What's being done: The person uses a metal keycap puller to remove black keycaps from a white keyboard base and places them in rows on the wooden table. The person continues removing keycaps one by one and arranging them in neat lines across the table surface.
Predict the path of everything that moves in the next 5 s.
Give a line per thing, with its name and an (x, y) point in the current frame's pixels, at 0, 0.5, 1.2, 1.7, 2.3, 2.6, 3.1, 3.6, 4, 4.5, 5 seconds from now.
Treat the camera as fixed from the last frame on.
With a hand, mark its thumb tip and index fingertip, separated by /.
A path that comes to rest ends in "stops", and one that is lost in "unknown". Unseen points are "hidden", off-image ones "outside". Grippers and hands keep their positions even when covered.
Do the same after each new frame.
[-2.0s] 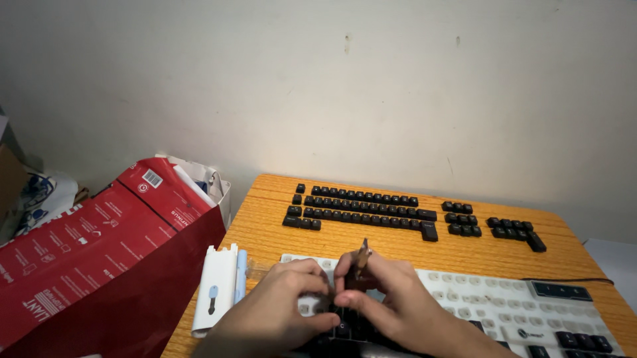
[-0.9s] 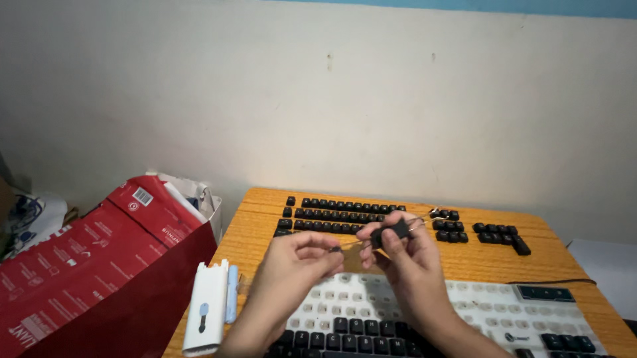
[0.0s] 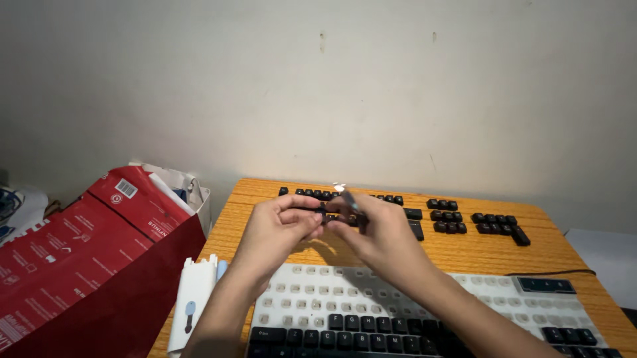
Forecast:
metal keycap puller with black handle: (356, 211) (327, 214) (321, 220) (322, 220) (374, 228) (372, 243) (352, 282) (350, 295) (361, 277) (400, 235) (409, 230)
black keycap (D): (321, 212) (309, 228) stops
black keycap (F): (335, 321) (335, 321) (335, 321) (335, 321) (335, 321) (335, 321) hidden hidden hidden (343, 253) (365, 242)
left hand: (317, 217)/(320, 205) (263, 203)/(268, 193) (262, 213)/(270, 207) (264, 214)/(272, 206) (365, 296)/(354, 285) (342, 306)/(334, 296) (331, 332)/(325, 316) (334, 341)/(329, 310) (337, 333)/(328, 311) (344, 260)/(344, 248) (362, 247)/(370, 236)
right hand: (329, 223)/(329, 205) (320, 231)/(320, 223) (315, 236)/(316, 227) (314, 232)/(317, 227) (367, 200)/(355, 233) (358, 230)/(357, 246) (338, 309)/(336, 286) (338, 318)/(332, 299) (351, 291)/(347, 283) (392, 239)/(381, 233) (408, 226)/(395, 224)

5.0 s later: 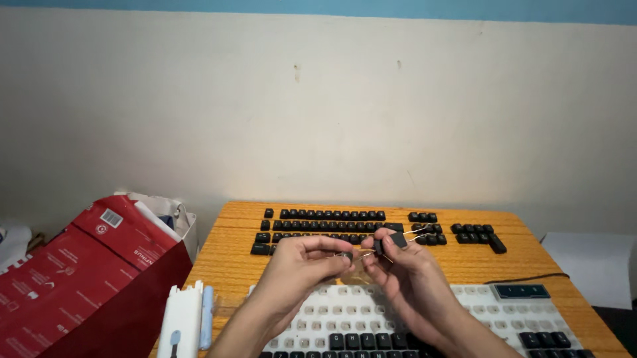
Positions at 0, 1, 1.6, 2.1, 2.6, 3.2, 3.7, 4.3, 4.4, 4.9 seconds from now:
metal keycap puller with black handle: (390, 243) (365, 228) (327, 227) (315, 238) (314, 241) (342, 216) (372, 244) (373, 269) (374, 265) (374, 252)
black keycap (F): (347, 257) (305, 228) (303, 237) (304, 249) stops
left hand: (345, 262)/(353, 251) (302, 237)/(304, 221) (284, 233)/(277, 220) (262, 236)/(265, 224) (262, 233)/(266, 222) (300, 256)/(306, 241) (334, 288)/(338, 299) (337, 292)/(346, 288) (338, 285)/(349, 282) (357, 299)/(354, 295)
right hand: (389, 238)/(377, 238) (342, 234)/(339, 233) (309, 243)/(311, 231) (306, 253)/(311, 244) (303, 255)/(308, 246) (332, 199)/(321, 212) (368, 241)/(359, 243) (367, 269)/(354, 269) (369, 264)/(356, 265) (366, 260)/(354, 246)

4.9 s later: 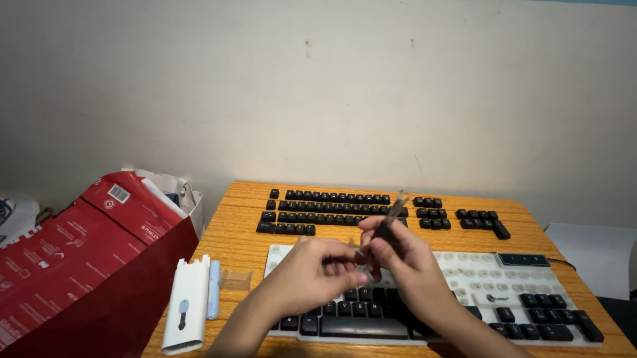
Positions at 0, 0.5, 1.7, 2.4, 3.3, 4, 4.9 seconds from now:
metal keycap puller with black handle: (382, 234) (370, 258) (399, 233) (408, 213) (337, 216) (333, 227) (356, 206)
black keycap (G): (350, 294) hidden (348, 249) (343, 234) (321, 222) (318, 232) (321, 229)
left hand: (364, 279)/(361, 275) (357, 300)/(352, 285) (353, 255)/(353, 247) (337, 231)/(344, 223) (286, 210)/(282, 199) (290, 216)/(286, 205) (314, 232)/(315, 219)
right hand: (374, 241)/(362, 227) (359, 273)/(351, 251) (400, 231)/(389, 229) (395, 203)/(390, 206) (330, 231)/(337, 223) (326, 240)/(327, 226) (346, 194)/(339, 211)

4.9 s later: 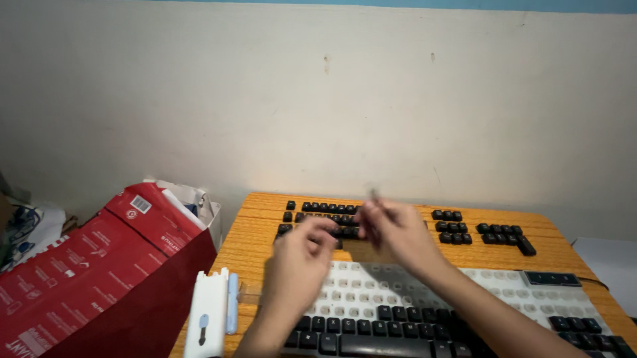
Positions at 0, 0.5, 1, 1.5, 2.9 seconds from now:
metal keycap puller with black handle: (372, 219) (407, 236) (397, 273) (400, 274) (444, 240)
black keycap (H): (384, 312) (384, 312) hidden hidden (370, 256)
left hand: (331, 244)/(331, 232) (378, 275)/(377, 275) (373, 300)/(379, 295) (382, 324)/(379, 303) (364, 259)/(370, 245)
right hand: (362, 206)/(355, 223) (401, 229)/(392, 231) (390, 295)/(386, 273) (390, 297)/(384, 285) (436, 231)/(427, 234)

